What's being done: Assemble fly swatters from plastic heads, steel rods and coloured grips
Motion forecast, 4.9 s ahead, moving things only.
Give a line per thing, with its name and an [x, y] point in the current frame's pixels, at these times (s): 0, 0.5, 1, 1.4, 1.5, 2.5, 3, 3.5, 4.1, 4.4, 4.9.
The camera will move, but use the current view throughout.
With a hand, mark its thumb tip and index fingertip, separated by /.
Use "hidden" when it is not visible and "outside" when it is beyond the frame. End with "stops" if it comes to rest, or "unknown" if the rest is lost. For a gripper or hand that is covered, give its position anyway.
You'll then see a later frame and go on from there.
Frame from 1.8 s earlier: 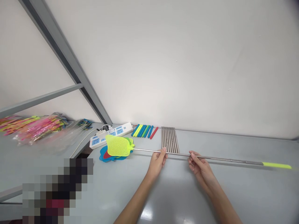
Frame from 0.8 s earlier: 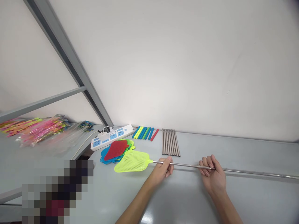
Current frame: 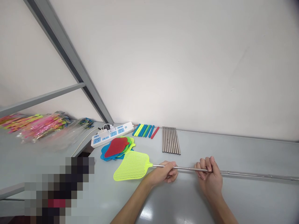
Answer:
left hand: [175, 163]/[170, 175] [177, 164]/[173, 178] [180, 166]/[175, 178] [180, 167]/[176, 179] [180, 167]/[176, 179] [182, 168]/[178, 178] [177, 160]/[178, 174] [163, 150]/[169, 159] [151, 149]/[156, 154] [154, 148]/[159, 154] [155, 150]/[161, 157]
right hand: [212, 158]/[211, 172] [207, 159]/[207, 173] [206, 159]/[206, 174] [204, 159]/[205, 174] [204, 159]/[205, 174] [198, 157]/[199, 172] [198, 157]/[200, 171] [205, 156]/[205, 168] [206, 156]/[198, 165] [201, 156]/[194, 161] [193, 157]/[184, 163]

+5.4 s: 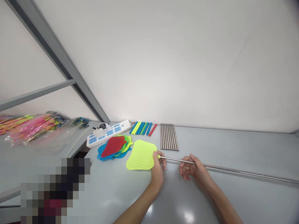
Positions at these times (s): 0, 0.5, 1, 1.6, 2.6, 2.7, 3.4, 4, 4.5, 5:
neon yellow fly swatter with telescopic steel rod: [198, 164] [200, 166] [199, 166] [200, 167] [203, 170] [203, 170] [194, 163] [200, 163] [203, 165] [203, 167]
left hand: [156, 151]/[164, 158] [158, 153]/[166, 160] [158, 154]/[166, 161] [159, 155]/[167, 163] [164, 157]/[171, 169] [165, 155]/[171, 168] unknown
right hand: [190, 154]/[183, 167] [190, 155]/[182, 168] [188, 155]/[180, 168] [186, 156]/[179, 170] [184, 158]/[178, 172] [184, 157]/[178, 173] [195, 153]/[196, 167] [194, 153]/[193, 171] [194, 154]/[192, 172] [192, 155]/[190, 173]

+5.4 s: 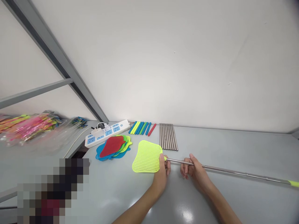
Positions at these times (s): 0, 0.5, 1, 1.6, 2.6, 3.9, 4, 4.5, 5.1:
neon yellow fly swatter with telescopic steel rod: [202, 166] [203, 165] [193, 157] [192, 157] [200, 159] [197, 160] [195, 161] [194, 163] [192, 165]
left hand: [162, 153]/[167, 167] [161, 153]/[168, 165] [149, 149]/[156, 157] [155, 149]/[159, 159] [167, 154]/[167, 167] [164, 155]/[167, 169] [162, 155]/[165, 167] [158, 153]/[163, 165] [151, 149]/[155, 156]
right hand: [190, 155]/[188, 173] [194, 153]/[200, 171] [203, 152]/[207, 167] [203, 153]/[205, 166] [206, 153]/[209, 168] [197, 153]/[202, 169] [196, 154]/[201, 170] [193, 155]/[198, 172] [190, 159]/[193, 177]

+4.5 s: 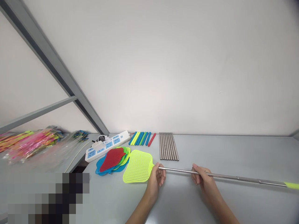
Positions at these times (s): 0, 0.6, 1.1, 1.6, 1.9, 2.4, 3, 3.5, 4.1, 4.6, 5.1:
neon yellow fly swatter with telescopic steel rod: [195, 173] [194, 175] [195, 174] [197, 172] [201, 174] [202, 167] [197, 169] [189, 171] [196, 174] [198, 175] [192, 176]
left hand: [158, 164]/[164, 177] [152, 160]/[156, 167] [155, 160]/[158, 172] [156, 160]/[158, 173] [157, 160]/[160, 170] [160, 158]/[160, 170] [162, 162]/[165, 176] [165, 165]/[166, 179] [170, 167]/[173, 183] [172, 168]/[174, 183] [168, 168]/[173, 182]
right hand: [194, 165]/[201, 183] [192, 168]/[195, 188] [193, 167]/[197, 186] [194, 167]/[197, 186] [195, 167]/[197, 185] [196, 163]/[207, 179] [182, 165]/[192, 182] [183, 165]/[190, 181] [181, 167]/[188, 184] [180, 167]/[187, 186] [177, 167]/[184, 185]

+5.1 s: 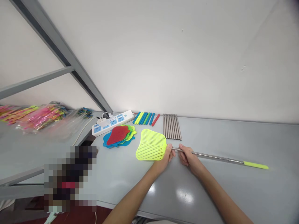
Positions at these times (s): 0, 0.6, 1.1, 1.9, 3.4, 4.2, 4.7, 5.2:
neon yellow fly swatter with telescopic steel rod: [194, 153] [188, 149] [191, 149] [198, 151] [186, 143] [184, 142] [186, 142] [187, 143]
left hand: [171, 145]/[175, 157] [165, 145]/[169, 157] [165, 141]/[168, 154] [166, 141]/[170, 153] [160, 139]/[162, 147] [153, 139]/[161, 148] [155, 138]/[160, 147] [158, 138]/[160, 147]
right hand: [179, 145]/[185, 159] [193, 139]/[193, 156] [189, 140]/[189, 157] [189, 142]/[189, 157] [198, 137]/[203, 149] [202, 136]/[210, 148] [204, 137]/[212, 148] [198, 138]/[205, 149]

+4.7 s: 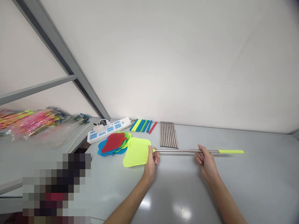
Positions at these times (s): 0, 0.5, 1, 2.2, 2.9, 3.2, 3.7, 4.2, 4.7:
neon yellow fly swatter with telescopic steel rod: [182, 151] [183, 152] [187, 152] [186, 155] stops
left hand: [152, 146]/[157, 155] [154, 146]/[157, 155] [157, 146]/[160, 158] [160, 148]/[164, 160] [162, 149]/[166, 161] [161, 148]/[165, 160] [161, 148]/[165, 160] [163, 149]/[167, 161] [165, 150]/[169, 162]
right hand: [200, 145]/[208, 157] [195, 147]/[201, 158] [195, 147]/[198, 160] [189, 150]/[191, 164] [188, 150]/[190, 164] [187, 150]/[189, 164] [186, 150]/[188, 165] stops

